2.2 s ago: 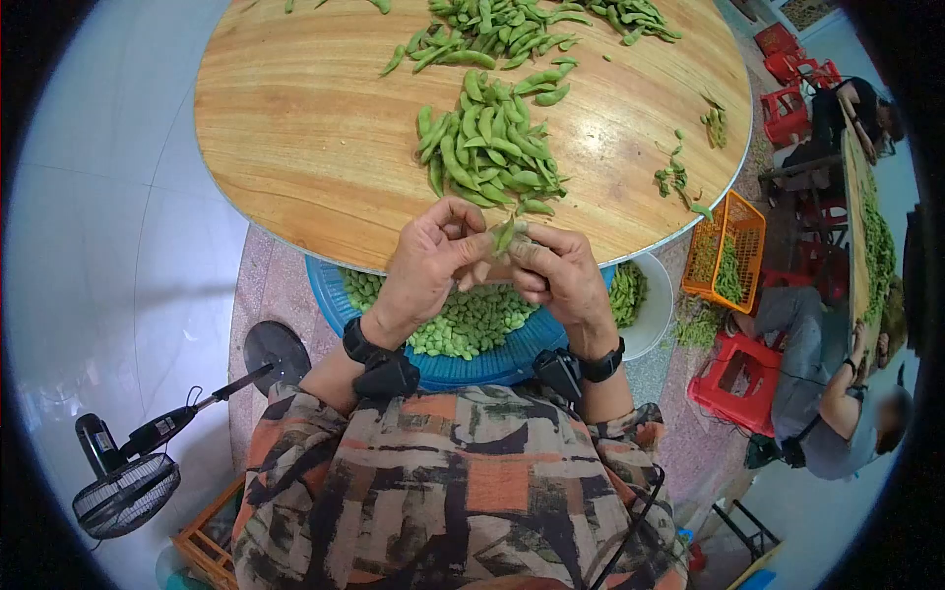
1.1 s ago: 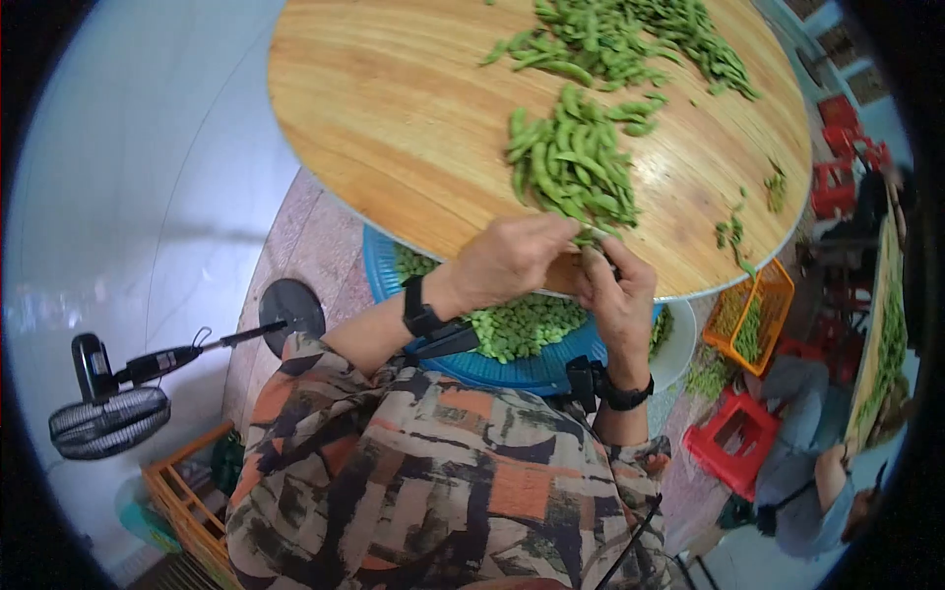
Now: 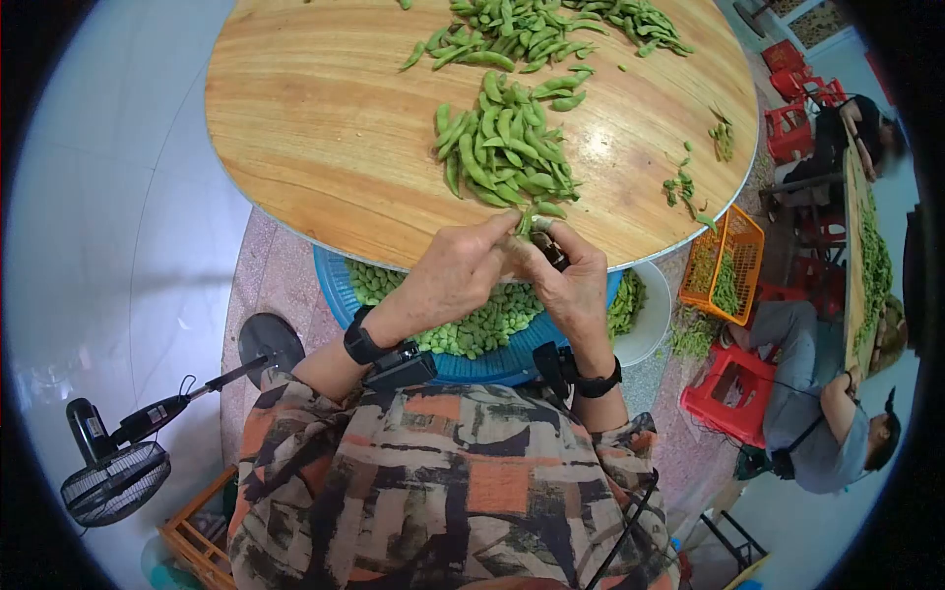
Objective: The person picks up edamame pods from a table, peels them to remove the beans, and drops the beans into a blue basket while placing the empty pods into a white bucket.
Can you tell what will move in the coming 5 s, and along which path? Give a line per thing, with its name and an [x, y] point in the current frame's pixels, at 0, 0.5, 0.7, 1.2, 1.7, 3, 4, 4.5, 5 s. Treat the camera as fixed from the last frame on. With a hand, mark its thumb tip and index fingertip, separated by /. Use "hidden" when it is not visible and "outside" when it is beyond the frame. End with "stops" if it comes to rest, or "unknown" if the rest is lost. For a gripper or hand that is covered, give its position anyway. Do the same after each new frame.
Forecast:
green edamame pod: [524, 224] [665, 286] hidden hidden hidden hidden hidden hidden hidden
green edamame pod: [549, 209] [549, 209] [549, 209] [559, 205] [535, 229] [522, 258] [506, 225] [518, 239] [516, 231]
left hand: [500, 245]/[521, 209] [474, 202]/[530, 231] [516, 266]/[520, 285] [552, 213]/[557, 200] [526, 235]/[519, 229] [501, 262]/[528, 246] [496, 246]/[493, 236] [510, 253]/[499, 249] [511, 248]/[508, 239]
right hand: [521, 240]/[519, 228] [660, 294]/[654, 287] [666, 315]/[667, 314] [622, 260]/[619, 237] [550, 244]/[533, 223] [540, 267]/[536, 248] [527, 246]/[511, 227] [539, 247]/[521, 241] [537, 245]/[525, 236]

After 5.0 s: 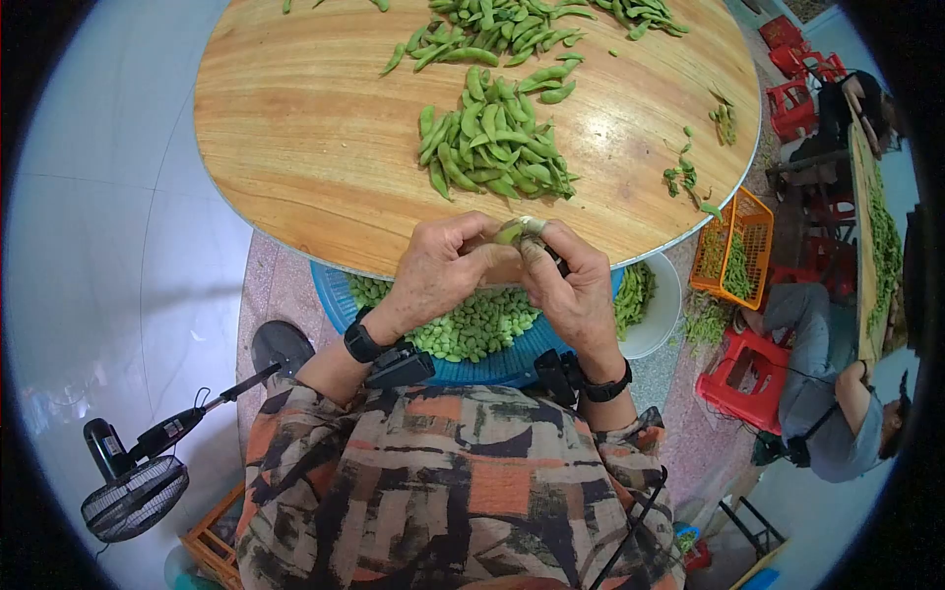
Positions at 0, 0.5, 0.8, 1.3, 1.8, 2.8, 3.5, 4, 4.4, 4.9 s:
green edamame pod: [509, 233] [503, 240] [507, 234] [513, 234] [667, 277] hidden hidden hidden hidden hidden
green edamame pod: hidden hidden hidden hidden hidden [498, 204] [493, 235] [484, 234] [490, 209] [493, 219]
left hand: [504, 251]/[501, 242] [492, 228]/[497, 247] [491, 230]/[498, 245] [504, 254]/[526, 241] [439, 189]/[456, 163] [480, 215]/[479, 201] [466, 240]/[468, 234] [482, 233]/[476, 216] [484, 209]/[508, 205] [495, 241]/[506, 223]
right hand: [529, 248]/[517, 239] [521, 251]/[518, 237] [520, 255]/[520, 236] [530, 241]/[526, 225] [677, 282]/[670, 280] [502, 227]/[485, 227] [507, 247]/[492, 256] [498, 256]/[491, 254] [495, 236]/[493, 219] [508, 246]/[506, 228]

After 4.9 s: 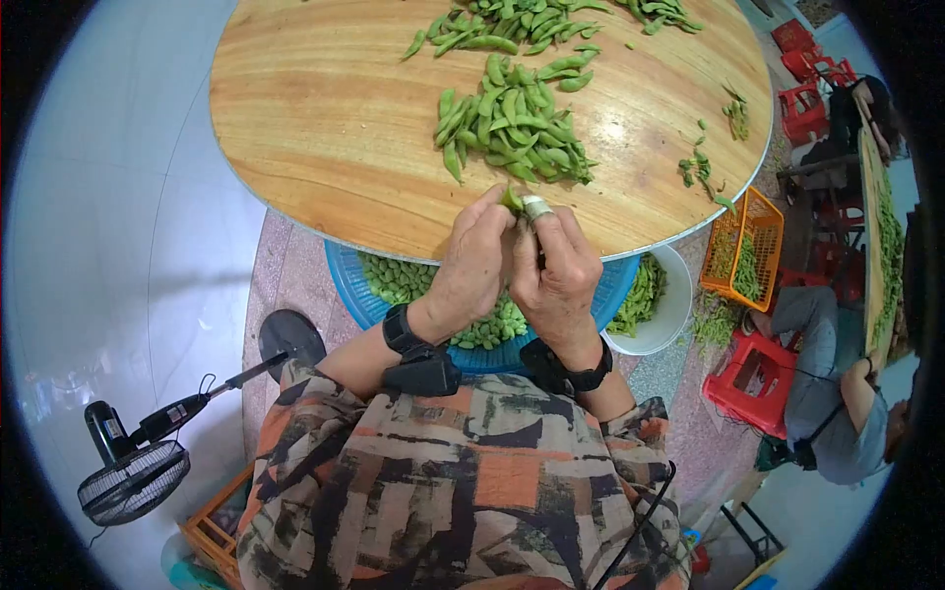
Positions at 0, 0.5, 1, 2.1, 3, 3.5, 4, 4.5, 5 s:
green edamame pod: [512, 199] [526, 220] [580, 243] hidden hidden hidden hidden hidden hidden
green edamame pod: hidden hidden hidden [491, 158] [534, 209] [532, 219] [515, 228] [689, 270] hidden
left hand: [514, 221]/[524, 204] [516, 230]/[532, 239] [507, 284]/[534, 277] [474, 173]/[473, 157] [521, 232]/[513, 215] [521, 240]/[531, 217] [497, 225]/[522, 212] [463, 190]/[462, 172] [440, 152]/[441, 144]
right hand: [527, 225]/[526, 207] [540, 235]/[529, 242] [594, 253]/[582, 233] [552, 214]/[539, 191] [544, 227]/[525, 227] [541, 246]/[530, 234] [530, 241]/[524, 231] [700, 288]/[702, 273] [649, 252]/[640, 228]

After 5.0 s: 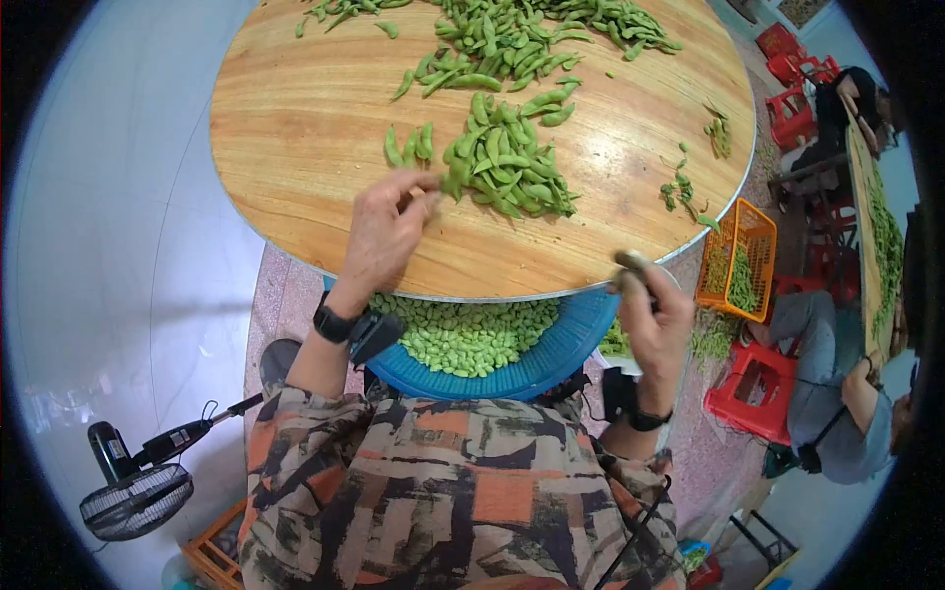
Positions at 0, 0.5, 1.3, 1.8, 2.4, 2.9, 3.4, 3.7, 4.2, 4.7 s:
green edamame pod: [447, 186] [514, 253] [529, 281] [520, 281] [512, 279] [503, 257] [504, 253] [502, 253] [508, 268] [513, 302]
left hand: [429, 193]/[429, 186] [494, 278]/[494, 272] [523, 274]/[515, 268] [531, 298]/[525, 287] [506, 283]/[517, 290] [490, 261]/[509, 242] [490, 257]/[523, 240] [501, 267]/[526, 248] [499, 265]/[514, 278] [508, 311]/[532, 308]
right hand: [630, 279]/[620, 256] [529, 265]/[511, 262] [534, 296]/[531, 288] [539, 298]/[531, 285] [532, 294]/[528, 279] [514, 294]/[515, 278] [512, 283]/[517, 263] [514, 284]/[517, 257] [524, 277]/[514, 282] [552, 284]/[552, 264]

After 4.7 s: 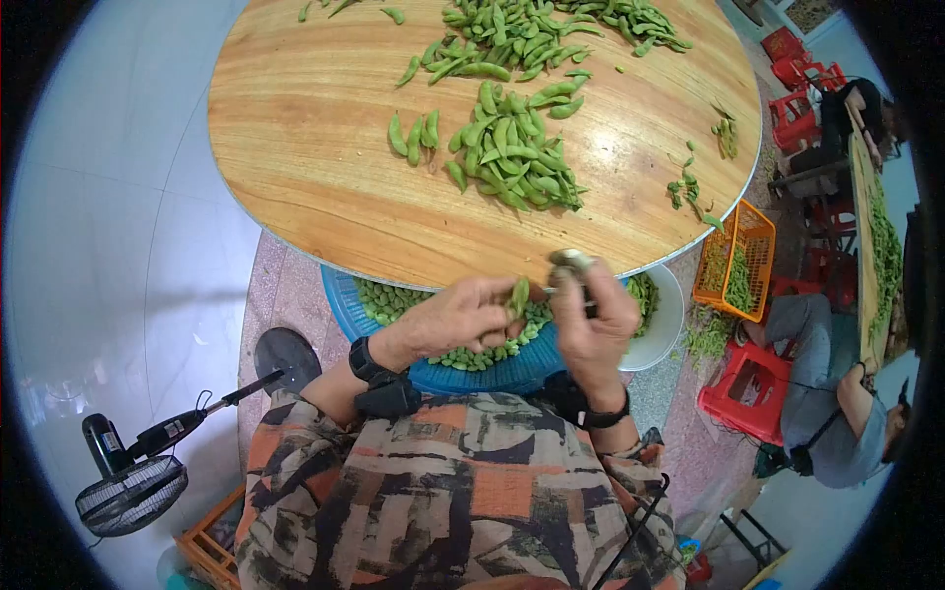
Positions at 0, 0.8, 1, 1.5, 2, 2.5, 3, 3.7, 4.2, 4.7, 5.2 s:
green edamame pod: [456, 174] [459, 178] [460, 172] [511, 247] [517, 264] [507, 261] [498, 257] hidden hidden hidden hidden
green edamame pod: [396, 136] [396, 136] [396, 136] [396, 136] [396, 136] [396, 136] [396, 136] [396, 136] [430, 159] [517, 246] [524, 258]
left hand: [513, 306]/[537, 302] [440, 193]/[456, 173] [449, 178]/[460, 162] [497, 254]/[489, 251] [501, 270]/[501, 278] [498, 273]/[512, 265] [490, 276]/[523, 250] [397, 153]/[390, 145] [422, 179]/[422, 161] [497, 256]/[505, 244] [526, 289]/[527, 273]
right hand: [559, 279]/[560, 259] [701, 302]/[714, 288] [647, 276]/[646, 254] [523, 263]/[503, 252] [529, 267]/[509, 256] [517, 283]/[517, 264] [516, 286]/[517, 264] [692, 313]/[695, 292] [605, 274]/[596, 250] [536, 259]/[518, 247] [546, 258]/[528, 250]

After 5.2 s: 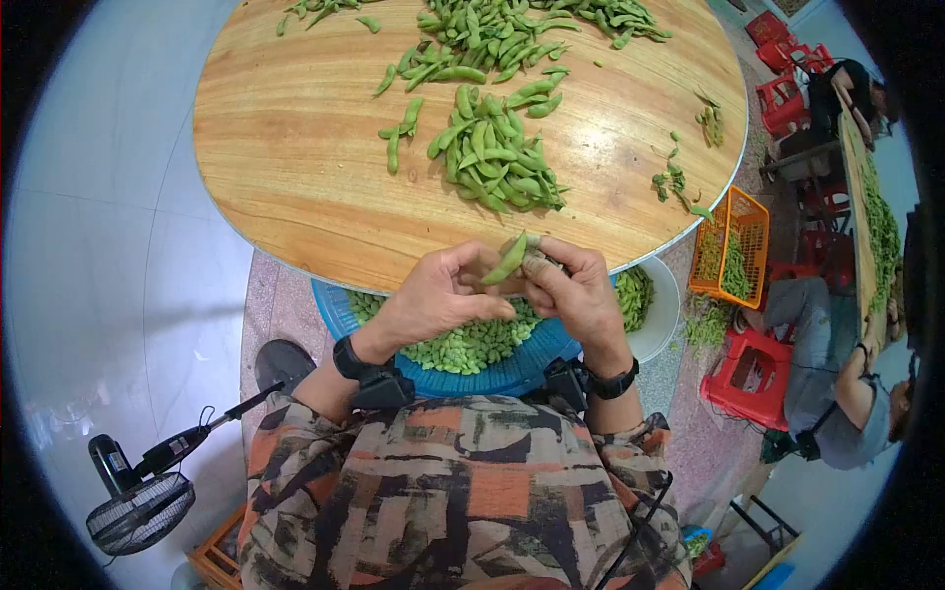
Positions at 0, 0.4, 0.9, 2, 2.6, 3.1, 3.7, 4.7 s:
green edamame pod: [393, 152] [393, 152] [393, 152] [386, 150] [506, 251] [509, 277] [509, 253] [521, 259]
left hand: [510, 292]/[510, 276] [494, 262]/[496, 246] [479, 250]/[493, 280] [394, 153]/[383, 148] [485, 261]/[494, 259] [488, 278]/[496, 281] [498, 267]/[513, 244] [500, 273]/[494, 276]
right hand: [529, 260]/[510, 253] [520, 268]/[511, 253] [514, 275]/[507, 263] [677, 284]/[681, 261] [521, 264]/[506, 247] [525, 273]/[505, 263] [514, 282]/[514, 260] [527, 274]/[507, 269]

